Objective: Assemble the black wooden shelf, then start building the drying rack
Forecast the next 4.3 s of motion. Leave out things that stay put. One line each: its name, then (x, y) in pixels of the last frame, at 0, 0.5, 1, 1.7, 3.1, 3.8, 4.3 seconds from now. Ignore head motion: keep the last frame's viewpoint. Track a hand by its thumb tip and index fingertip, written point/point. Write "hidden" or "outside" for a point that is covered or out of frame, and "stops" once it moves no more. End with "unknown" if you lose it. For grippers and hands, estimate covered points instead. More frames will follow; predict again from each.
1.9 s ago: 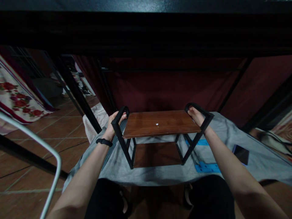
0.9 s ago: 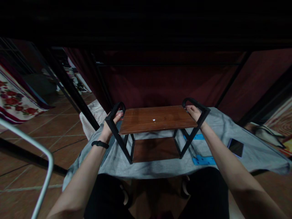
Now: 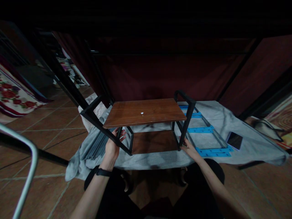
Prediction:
left hand: (117, 132)/(120, 129) (123, 137)/(125, 135) (132, 153)/(130, 156) (131, 155)/(128, 156) (131, 154)/(128, 155) (131, 154)/(128, 156) (132, 151)/(129, 153)
right hand: (181, 146)/(179, 139) (181, 143)/(181, 141) (182, 144)/(181, 142) (180, 145)/(180, 142) (183, 149)/(183, 151) stops

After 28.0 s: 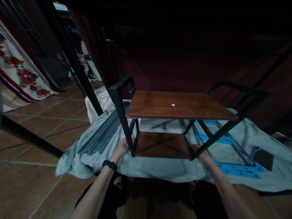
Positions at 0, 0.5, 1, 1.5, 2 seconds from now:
left hand: (135, 143)/(134, 143) (133, 154)/(131, 155) stops
right hand: (191, 148)/(193, 152) (194, 157)/(195, 160) (193, 156)/(195, 160) (193, 156)/(195, 159) (194, 158)/(196, 160)

